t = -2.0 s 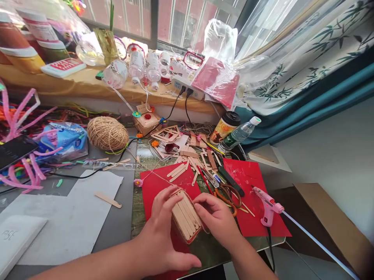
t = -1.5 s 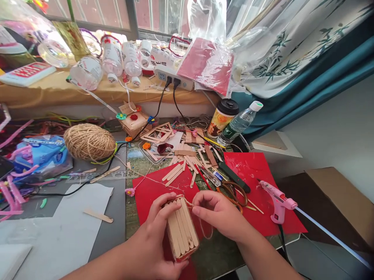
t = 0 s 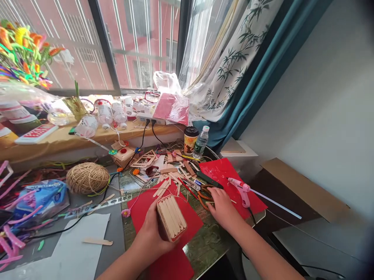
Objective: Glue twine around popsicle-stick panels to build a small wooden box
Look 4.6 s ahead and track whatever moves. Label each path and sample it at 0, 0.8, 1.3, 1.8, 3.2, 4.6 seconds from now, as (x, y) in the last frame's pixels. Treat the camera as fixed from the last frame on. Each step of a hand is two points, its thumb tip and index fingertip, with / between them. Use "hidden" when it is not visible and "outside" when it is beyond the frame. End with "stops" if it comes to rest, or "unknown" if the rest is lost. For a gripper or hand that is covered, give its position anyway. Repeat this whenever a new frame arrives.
twine-wrapped popsicle-stick box: (171, 218) (163, 212) (157, 212) (141, 207) (155, 209) (157, 201)
orange-handled scissors: (204, 198) (224, 193) (211, 228) hidden (188, 232) (182, 230)
left hand: (175, 236)/(159, 197) (168, 226)/(147, 195) (146, 229)/(154, 188) (131, 222)/(143, 185) (137, 215)/(159, 195) (141, 211)/(157, 191)
right hand: (210, 201)/(206, 193) (215, 199)/(215, 196) (231, 232)/(205, 242) unknown

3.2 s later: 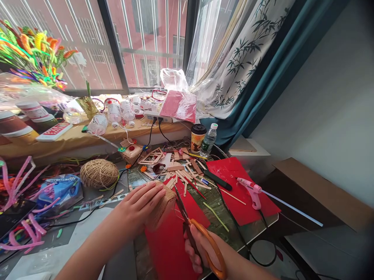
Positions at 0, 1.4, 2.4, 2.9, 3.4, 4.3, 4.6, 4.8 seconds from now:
twine-wrapped popsicle-stick box: (162, 206) (164, 199) (171, 223) (167, 202) (166, 209) (165, 218) stops
orange-handled scissors: (195, 232) (188, 230) (216, 204) stops
left hand: (144, 212)/(165, 193) (148, 208)/(163, 189) (166, 248)/(166, 192) (150, 199)/(158, 187) (155, 205)/(157, 188) (154, 200)/(159, 194) (150, 199)/(157, 195) (152, 197)/(158, 195)
right hand: (190, 222)/(186, 238) (184, 223)/(181, 234) (187, 198)/(180, 187) (185, 185)/(182, 183) (186, 190)/(179, 185) (182, 200)/(170, 200) (180, 199)/(167, 203) (180, 199)/(166, 198)

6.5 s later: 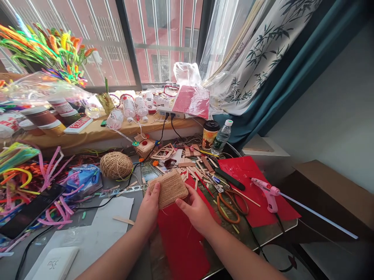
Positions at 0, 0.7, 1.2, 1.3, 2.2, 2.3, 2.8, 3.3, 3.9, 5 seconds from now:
twine-wrapped popsicle-stick box: (169, 189) (174, 195) (178, 194) (180, 196) (180, 198) (178, 199) (180, 201) (170, 182) (180, 194) (179, 204)
short piece of twine: (189, 231) (189, 231) (189, 231) (189, 231) hidden hidden hidden (186, 225) (193, 226) (171, 193)
left hand: (159, 182)/(162, 181) (169, 187)/(175, 185) (175, 194)/(168, 181) (171, 192)/(172, 185) (169, 189)/(175, 185) (174, 197)/(175, 185) (182, 212)/(174, 185) (172, 192)/(164, 180) (176, 205)/(172, 185) (173, 195)/(174, 196)
right hand: (178, 198)/(180, 181) (186, 196)/(187, 185) (194, 188)/(193, 186) (195, 187)/(191, 181) (175, 212)/(181, 183) (175, 212)/(180, 184) (180, 212)/(186, 188) (192, 214)/(184, 213) (209, 214)/(208, 219) (179, 192)/(178, 195)

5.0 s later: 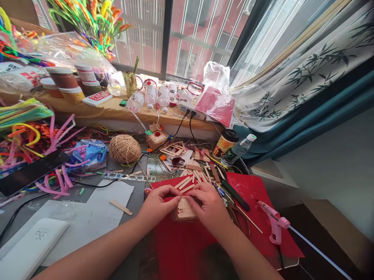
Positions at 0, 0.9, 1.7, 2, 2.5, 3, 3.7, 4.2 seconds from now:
twine-wrapped popsicle-stick box: (185, 208) (193, 210) stops
short piece of twine: (183, 196) (197, 199) (195, 198) (195, 199) (193, 199) (191, 200) (192, 200) (195, 199)
left hand: (181, 197)/(180, 198) (178, 201)/(188, 202) (180, 199)/(189, 201) (179, 201)/(188, 202) (186, 198)/(185, 199) (185, 198)/(185, 200) (183, 197)/(185, 201) (183, 198)/(188, 200)
right hand: (188, 195)/(185, 198) (210, 200)/(206, 200) (205, 200)/(201, 199) (207, 205)/(199, 199) (203, 198)/(202, 201) (201, 197)/(200, 200) (203, 197)/(199, 200) (204, 197)/(200, 198)

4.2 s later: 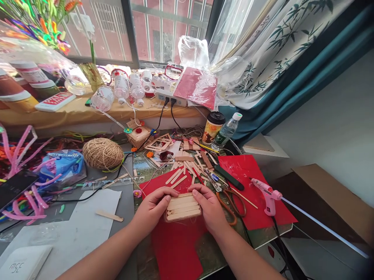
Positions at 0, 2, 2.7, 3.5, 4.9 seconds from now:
twine-wrapped popsicle-stick box: (183, 208) (177, 194) (174, 211) (178, 198) (170, 202)
short piece of twine: (183, 194) hidden hidden hidden (202, 218)
left hand: (170, 195)/(177, 196) (178, 212)/(164, 176) (170, 235)/(172, 184) (176, 220)/(172, 186) (162, 216)/(166, 189)
right hand: (193, 190)/(189, 192) (175, 214)/(187, 194) (181, 243)/(189, 186) (181, 210)/(195, 183) (212, 199)/(210, 188)

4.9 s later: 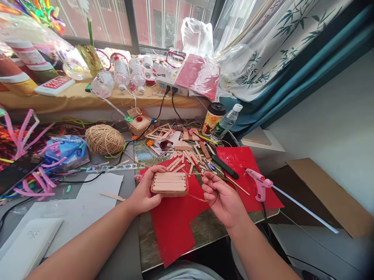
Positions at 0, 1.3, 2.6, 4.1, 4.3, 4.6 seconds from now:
short piece of twine: (198, 198) (198, 202) (179, 202) hidden hidden hidden
left hand: (162, 196)/(166, 173) (169, 200)/(170, 177) (176, 204)/(178, 179) (177, 200)/(168, 172) (177, 193)/(168, 170) (171, 179)/(169, 169)
right hand: (208, 183)/(207, 173) (207, 203)/(196, 200) (183, 203)/(180, 203) (193, 194)/(192, 181) (178, 199)/(185, 174) (193, 188)/(190, 173)

